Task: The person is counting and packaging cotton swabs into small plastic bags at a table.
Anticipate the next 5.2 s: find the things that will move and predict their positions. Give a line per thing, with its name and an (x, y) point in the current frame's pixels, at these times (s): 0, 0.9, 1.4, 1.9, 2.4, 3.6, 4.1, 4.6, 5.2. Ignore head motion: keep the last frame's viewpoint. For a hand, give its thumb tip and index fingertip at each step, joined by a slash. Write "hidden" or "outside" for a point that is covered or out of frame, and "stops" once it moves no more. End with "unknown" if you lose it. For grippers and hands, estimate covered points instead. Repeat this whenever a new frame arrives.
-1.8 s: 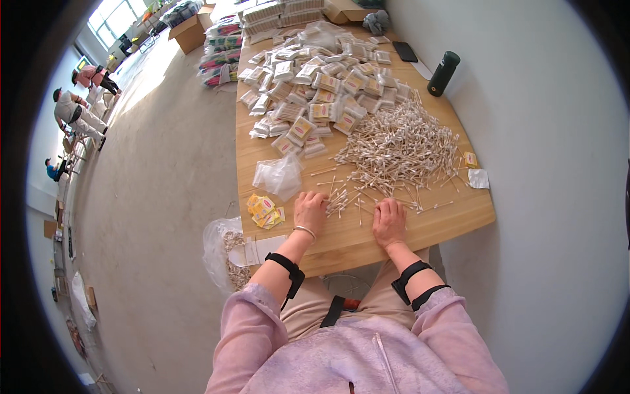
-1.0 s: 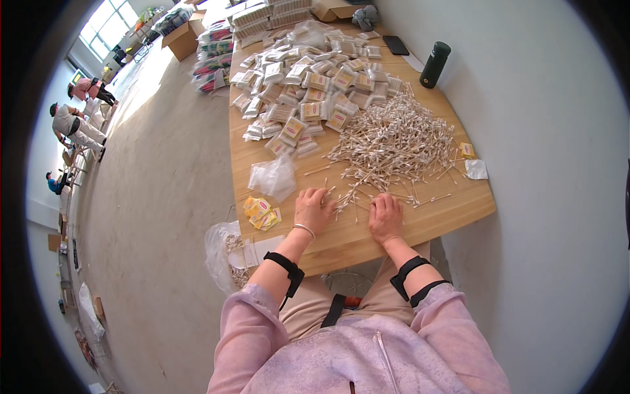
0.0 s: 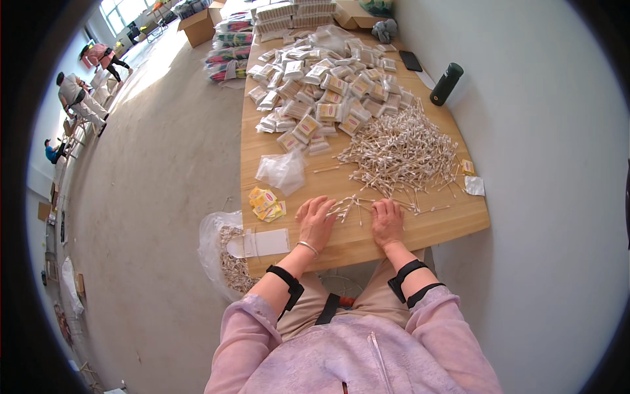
small bunch of cotton swabs: (344, 206) (335, 210) (313, 223) stops
single cotton swab: hidden hidden (300, 195) (313, 202) (304, 214) stops
left hand: (334, 215)/(334, 203) (314, 205)/(314, 210) (290, 206)/(298, 212) (297, 206)/(304, 204) (303, 201)/(307, 199) (294, 201)/(302, 202) stops
right hand: (374, 210)/(375, 206) (369, 213)/(375, 201) (356, 213)/(358, 207) (311, 211)/(314, 213) (305, 221)/(308, 220) (307, 220)/(305, 221) stops

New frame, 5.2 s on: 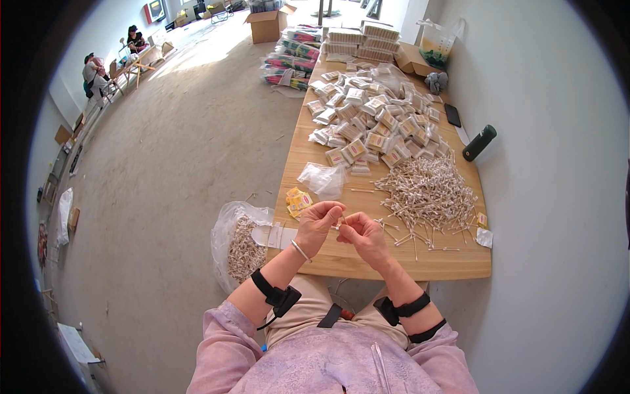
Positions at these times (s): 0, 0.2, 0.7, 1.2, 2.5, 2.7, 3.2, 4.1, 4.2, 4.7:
single cotton swab: (343, 217) (343, 218) (343, 215) (342, 214) (263, 236) (226, 244) hidden hidden hidden hidden
left hand: (338, 208)/(343, 209) (341, 211)/(344, 211) (337, 207)/(343, 206) (331, 205)/(338, 204) (257, 225)/(257, 230) (227, 240)/(222, 240) (318, 241)/(316, 220) (342, 241)/(345, 233) (343, 241)/(346, 234) (342, 241)/(341, 220)
right hand: (345, 222)/(341, 226) (347, 221)/(341, 227) (348, 221)/(340, 231) (347, 223)/(342, 226) (359, 253)/(360, 239) (378, 250)/(383, 233) (376, 242)/(393, 220) (374, 233)/(382, 227) (381, 230)/(387, 224) (362, 240)/(361, 232)

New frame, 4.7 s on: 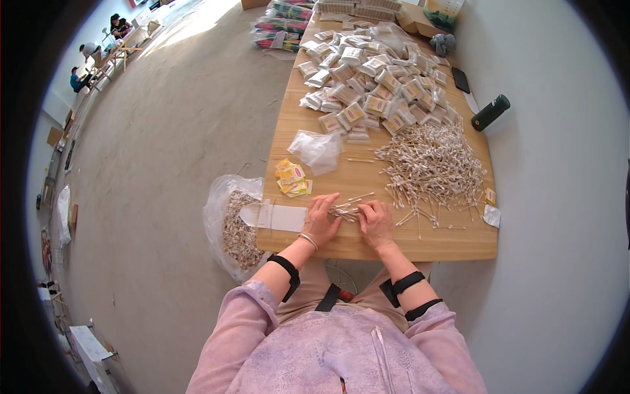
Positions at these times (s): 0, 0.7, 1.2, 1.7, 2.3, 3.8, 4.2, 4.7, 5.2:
small bunch of cotton swabs: (345, 211) (345, 211) (343, 209) (338, 211) (337, 220) (333, 217) (341, 215) stops
left hand: (338, 217)/(337, 194) (338, 216)/(339, 196) (329, 208)/(331, 190) (324, 202)/(327, 192) (318, 198)/(321, 190) (315, 222)/(313, 205) (332, 219)/(330, 198) (323, 216)/(326, 207) (331, 211)/(332, 207)
right hand: (361, 215)/(359, 207) (358, 217)/(360, 214) (376, 206)/(377, 205) (351, 219)/(350, 207) (360, 215)/(360, 212) (343, 231)/(351, 212) (354, 229)/(362, 207) (359, 226)/(360, 210) (353, 225)/(351, 217)

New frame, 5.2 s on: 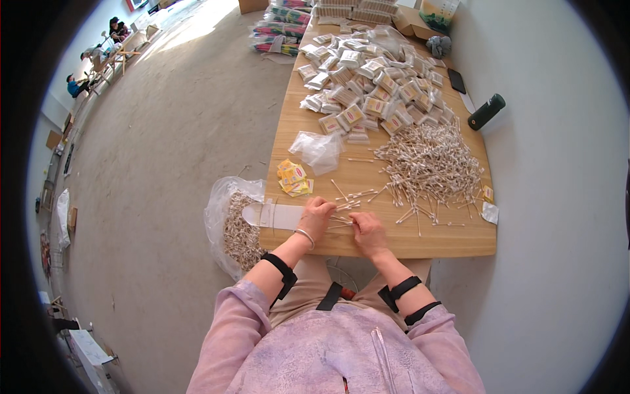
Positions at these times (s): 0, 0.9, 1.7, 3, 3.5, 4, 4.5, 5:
small bunch of cotton swabs: (342, 217) (342, 216) (330, 220) (338, 215) (337, 216) (332, 216) (327, 217) (324, 216)
left hand: (332, 211)/(333, 206) (338, 227)/(337, 204) (317, 215)/(318, 195) (328, 213)/(326, 196) (335, 226)/(331, 201) (314, 203)/(314, 189) (314, 202)/(318, 191) (309, 201)/(315, 191)
right hand: (354, 224)/(352, 216) (356, 217)/(354, 205) (328, 241)/(340, 210) (350, 201)/(352, 195) (366, 192)/(367, 190) (348, 209)/(347, 198) (336, 209)/(338, 194) (321, 235)/(333, 204)

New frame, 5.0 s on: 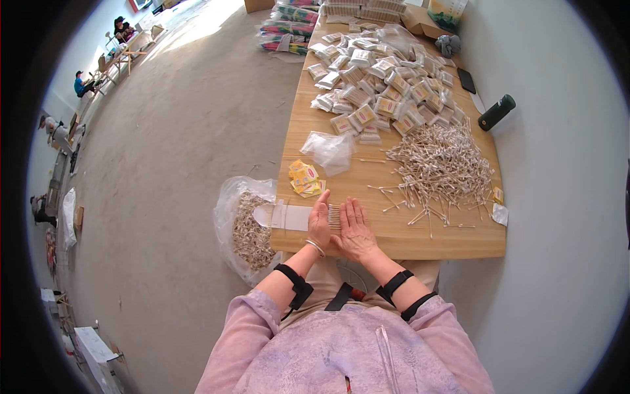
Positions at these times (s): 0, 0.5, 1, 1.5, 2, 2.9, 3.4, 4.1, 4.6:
small clear plastic bag: hidden hidden (328, 148) (324, 148) (337, 148) (314, 152) (255, 184) (261, 198) (272, 207)
left hand: (321, 202)/(327, 192) (324, 205)/(326, 195) (323, 209)/(326, 204) (327, 209)/(329, 204) (332, 203)/(332, 197) (297, 182)/(297, 182) (254, 189)/(259, 190) (271, 207)/(268, 207) (274, 208)/(274, 209)
right hand: (332, 235)/(344, 204) (336, 218)/(345, 191) (326, 168)/(335, 156) (326, 169)/(329, 152) (343, 164)/(344, 164) (318, 177)/(319, 162) (285, 194)/(282, 198) (273, 203)/(277, 208) (279, 207)/(285, 208)

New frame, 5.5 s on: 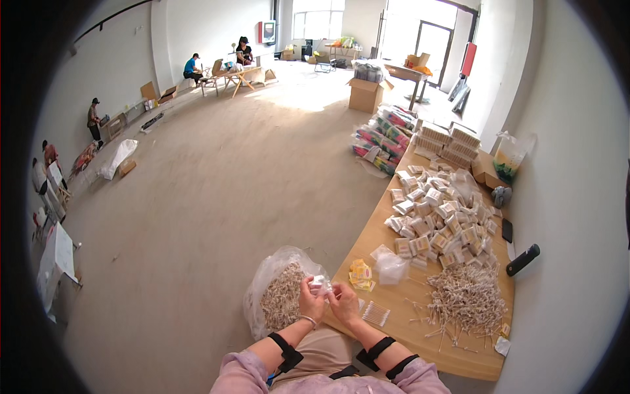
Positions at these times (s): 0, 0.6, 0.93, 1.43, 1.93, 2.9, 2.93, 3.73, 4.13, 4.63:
small clear plastic bag: (320, 285) (310, 285) (311, 283) (304, 276) (307, 281) (314, 283) stops
left hand: (322, 290)/(311, 278) (318, 289)/(307, 293) (315, 287)/(304, 287) (301, 278)/(300, 283) (314, 292)/(311, 293) (317, 299)/(307, 293) (318, 300)/(307, 293) (367, 325)/(370, 295) (365, 326)/(368, 299) (365, 326)/(369, 300)
right hand: (329, 292)/(332, 290) (323, 289)/(325, 289) (322, 287)/(326, 287) (312, 275)/(314, 274) (327, 283)/(326, 280) (329, 283)/(328, 283) (329, 283)/(328, 283) (382, 318)/(388, 303) (382, 317)/(382, 309) (381, 316)/(382, 307)

